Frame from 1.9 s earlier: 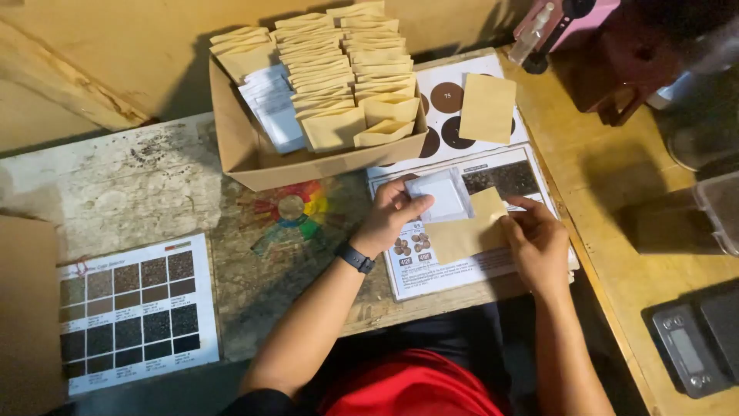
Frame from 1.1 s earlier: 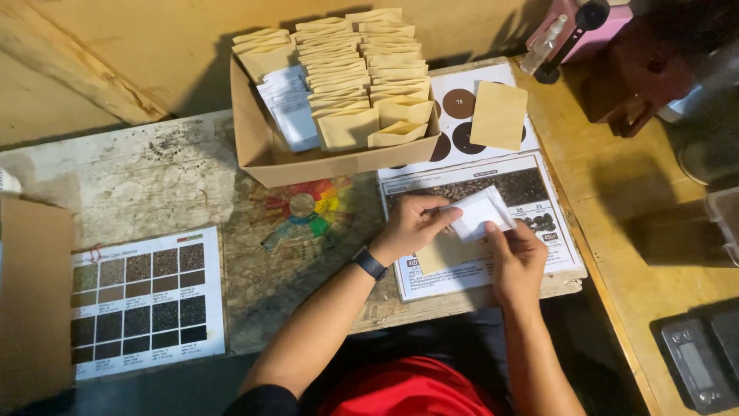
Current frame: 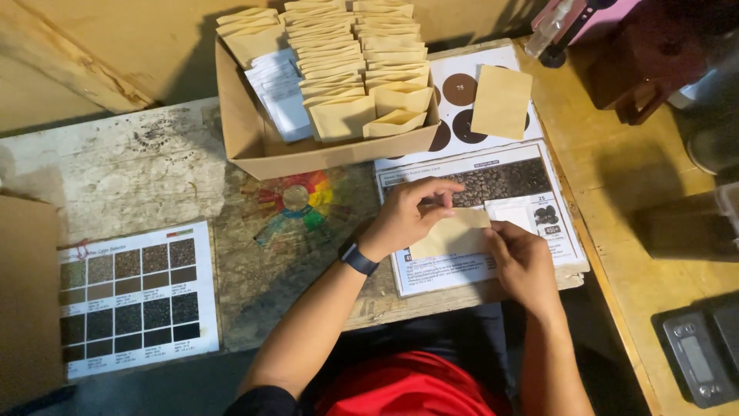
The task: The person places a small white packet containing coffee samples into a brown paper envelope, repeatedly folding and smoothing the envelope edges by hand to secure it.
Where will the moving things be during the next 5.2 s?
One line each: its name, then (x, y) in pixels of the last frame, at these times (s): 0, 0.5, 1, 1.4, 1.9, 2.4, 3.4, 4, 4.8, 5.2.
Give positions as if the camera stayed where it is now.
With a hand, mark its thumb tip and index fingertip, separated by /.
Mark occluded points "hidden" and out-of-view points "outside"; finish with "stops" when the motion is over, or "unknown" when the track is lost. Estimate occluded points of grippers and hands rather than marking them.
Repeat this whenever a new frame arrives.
brown paper envelope: (453, 233) (464, 208) (454, 182) (459, 183) (462, 189) (461, 187) (423, 207) (431, 211) (434, 209) (425, 213)
left hand: (455, 211)/(463, 188) (475, 216)/(464, 215) (478, 216)/(471, 217) (471, 217)/(479, 218) (471, 209)/(474, 223) (473, 216)/(476, 219) (430, 195)/(420, 148) (435, 198)/(435, 147) (433, 206)/(457, 154) (422, 198)/(454, 151)
right hand: (486, 234)/(477, 232) (482, 223)/(484, 222) (474, 221)/(469, 221) (472, 224)/(476, 221) (483, 223)/(480, 226) (480, 218)/(472, 219) (446, 243)/(436, 242) (438, 250)/(441, 262) (439, 255)/(438, 259) (423, 255)/(431, 261)

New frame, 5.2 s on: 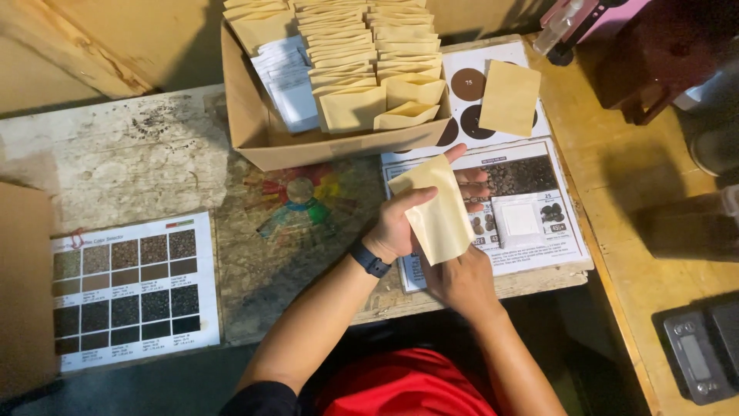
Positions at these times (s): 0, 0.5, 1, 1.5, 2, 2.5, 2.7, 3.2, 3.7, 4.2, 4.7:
brown paper envelope: (434, 209) (428, 208) (417, 198) (414, 196) (416, 198) (419, 202) (420, 201) (423, 201) (424, 200) (431, 195) (434, 195)
small white packet: (518, 221) (518, 221) (515, 217) (504, 224) (469, 274) (460, 264) (461, 263) (465, 263) (469, 259) (473, 256) (475, 256)
left hand: (433, 194)/(465, 147) (424, 180)/(450, 147) (402, 166)/(426, 140) (395, 162)/(419, 140) (396, 164)/(423, 138) (400, 165)/(432, 138) (400, 166)/(432, 137) (415, 180)/(445, 135) (420, 189)/(445, 133) (443, 215)/(455, 141) (456, 230)/(466, 153)
right hand: (430, 251)/(439, 257) (423, 245)/(435, 255) (512, 224)/(527, 214) (498, 236)/(532, 221) (471, 265)/(474, 249) (463, 248)/(470, 235) (464, 247)/(474, 236) (471, 244)/(480, 234) (474, 245)/(484, 234) stops

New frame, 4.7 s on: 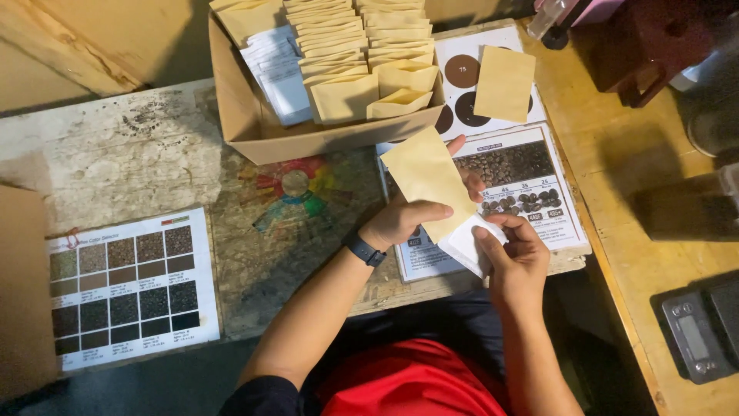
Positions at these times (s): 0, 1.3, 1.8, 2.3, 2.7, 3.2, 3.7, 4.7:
small white packet: (471, 243) (487, 232) (482, 235) (479, 234) (480, 236) (485, 230) (489, 226) (487, 223)
left hand: (452, 218)/(461, 140) (468, 225)/(466, 139) (467, 219)/(460, 135) (464, 213)/(455, 136) (468, 221)/(464, 137) (469, 218)/(462, 138) stops
right hand: (474, 230)/(486, 221) (501, 215)/(516, 205) (485, 226)/(490, 212) (479, 225)/(490, 210) (485, 219)/(494, 216) (463, 233)/(485, 205) (469, 229)/(496, 204) (460, 227)/(491, 200)

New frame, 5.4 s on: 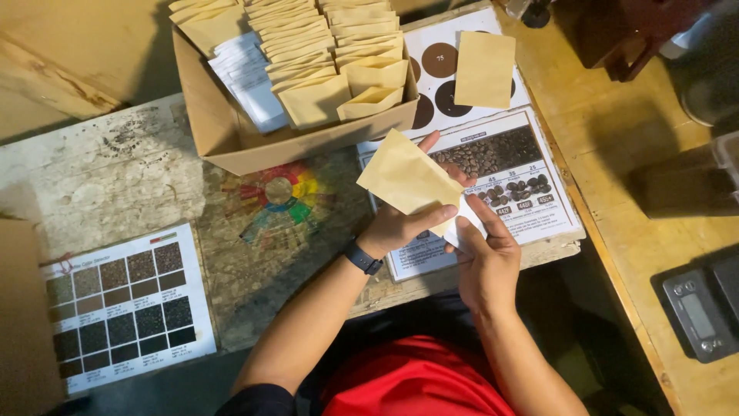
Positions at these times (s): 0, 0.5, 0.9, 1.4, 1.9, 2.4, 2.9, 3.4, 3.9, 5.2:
brown paper envelope: (410, 180) (411, 179) (418, 180) (417, 176) (418, 172) (426, 179) (423, 175) (408, 185) (419, 196) (424, 199)
small white packet: (463, 224) (461, 228) (455, 230) (444, 232) (445, 230) (447, 236) (442, 232) (429, 236) hidden hidden
left hand: (459, 217)/(444, 138) (455, 219)/(442, 138) (461, 213)/(471, 158) (450, 214)/(462, 155) (455, 221)/(481, 179) (450, 223)/(473, 171) (445, 222)/(464, 158) (409, 182)/(426, 127) (428, 194)/(444, 139) (431, 213)/(455, 149)
right hand: (462, 223)/(471, 201) (463, 219)/(468, 201) (452, 222)/(461, 210) (453, 226)/(455, 219) (452, 226)/(453, 207) (450, 227)/(448, 203) (446, 226)/(446, 209) (432, 240)/(431, 226) (434, 231)/(441, 219) (441, 232)/(448, 228)

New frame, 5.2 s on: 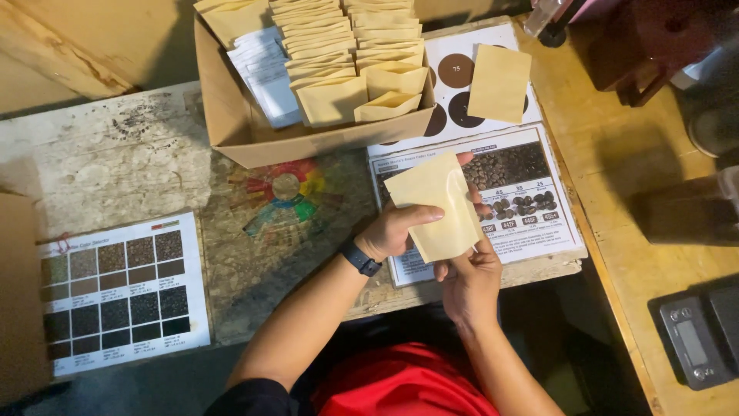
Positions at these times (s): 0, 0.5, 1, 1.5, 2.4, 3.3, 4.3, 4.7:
brown paper envelope: (436, 207) (427, 197) (434, 203) (437, 202) (438, 209) (420, 194) stops
left hand: (445, 221)/(472, 159) (437, 217)/(457, 151) (452, 230)/(478, 173) (455, 232)/(481, 180) (411, 170)/(443, 141) (379, 151)/(428, 132) (375, 153)/(422, 134) (374, 154)/(423, 136)
right hand: (448, 241)/(457, 238) (450, 237)/(450, 230) (443, 245)/(438, 233) (435, 254)/(437, 239) (467, 235)/(456, 243) (438, 242)/(436, 236) (440, 249)/(434, 241) (417, 259)/(430, 240)

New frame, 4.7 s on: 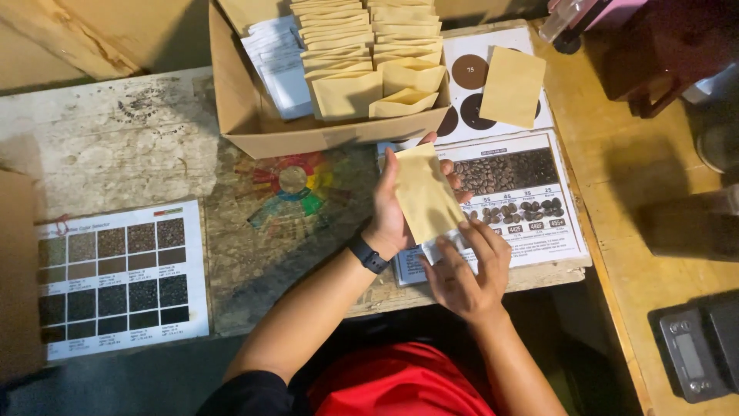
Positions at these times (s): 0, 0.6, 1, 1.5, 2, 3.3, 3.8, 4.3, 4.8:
brown paper envelope: (428, 194) (428, 196) (432, 200) (432, 202) (427, 197) (435, 201) (445, 207) (442, 204) (439, 197)
left hand: (386, 150)/(436, 136) (390, 152)/(439, 136) (401, 157)/(447, 144) (408, 158)/(457, 145) (404, 151)/(449, 144) (414, 159)/(465, 156) (425, 168)/(481, 167) (455, 236)/(453, 223) (441, 177)/(480, 156)
right hand: (425, 259)/(439, 240) (418, 256)/(438, 238) (411, 256)/(440, 243) (422, 256)/(437, 225) (436, 248)/(432, 240) (454, 239)/(448, 242) (458, 245)/(458, 259) (460, 249)/(461, 263) (461, 243)/(457, 252)

